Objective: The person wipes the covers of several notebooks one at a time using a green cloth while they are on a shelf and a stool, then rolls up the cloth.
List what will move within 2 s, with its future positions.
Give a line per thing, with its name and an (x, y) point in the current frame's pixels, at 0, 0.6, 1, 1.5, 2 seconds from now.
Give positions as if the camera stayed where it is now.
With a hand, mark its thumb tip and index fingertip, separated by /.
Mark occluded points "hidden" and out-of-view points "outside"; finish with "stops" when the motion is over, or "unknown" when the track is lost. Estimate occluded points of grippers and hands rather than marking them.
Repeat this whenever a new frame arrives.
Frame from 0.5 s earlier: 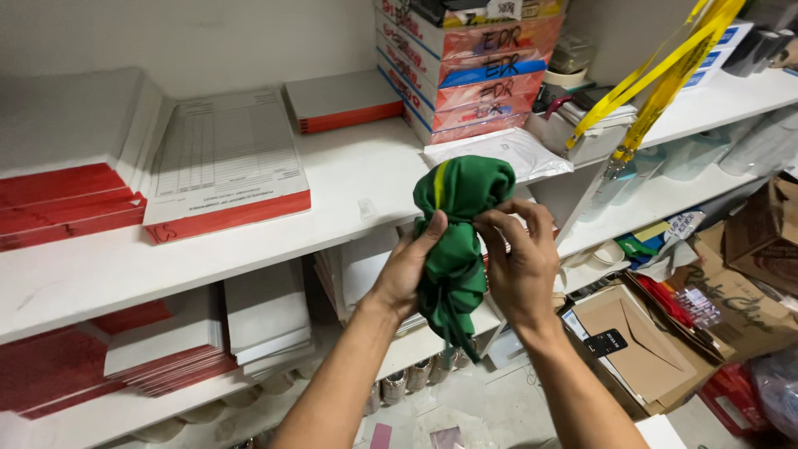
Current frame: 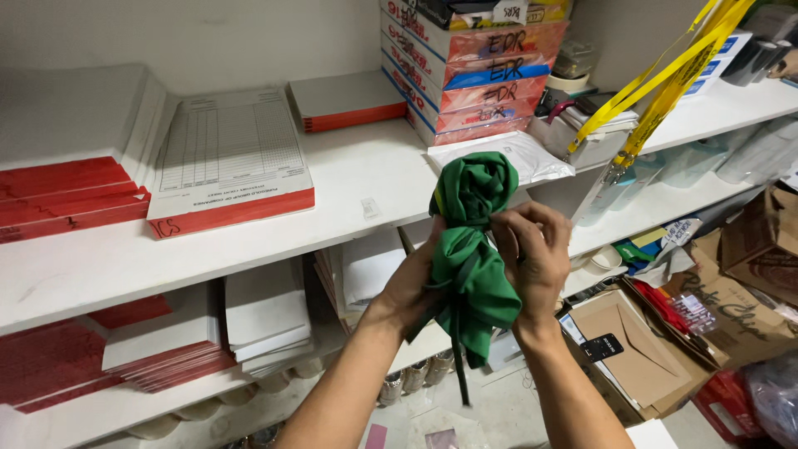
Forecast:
green cloth: (471, 247) (464, 247) (463, 251) (454, 242) (451, 239)
left hand: (454, 222)/(488, 235) (476, 234)/(482, 252) (476, 256)/(467, 265) (466, 254)/(446, 270) (462, 238)/(448, 257)
right hand: (502, 226)/(500, 223) (481, 234)/(472, 230) (491, 233)/(481, 227) (472, 239)/(469, 235) (460, 228)/(460, 223)

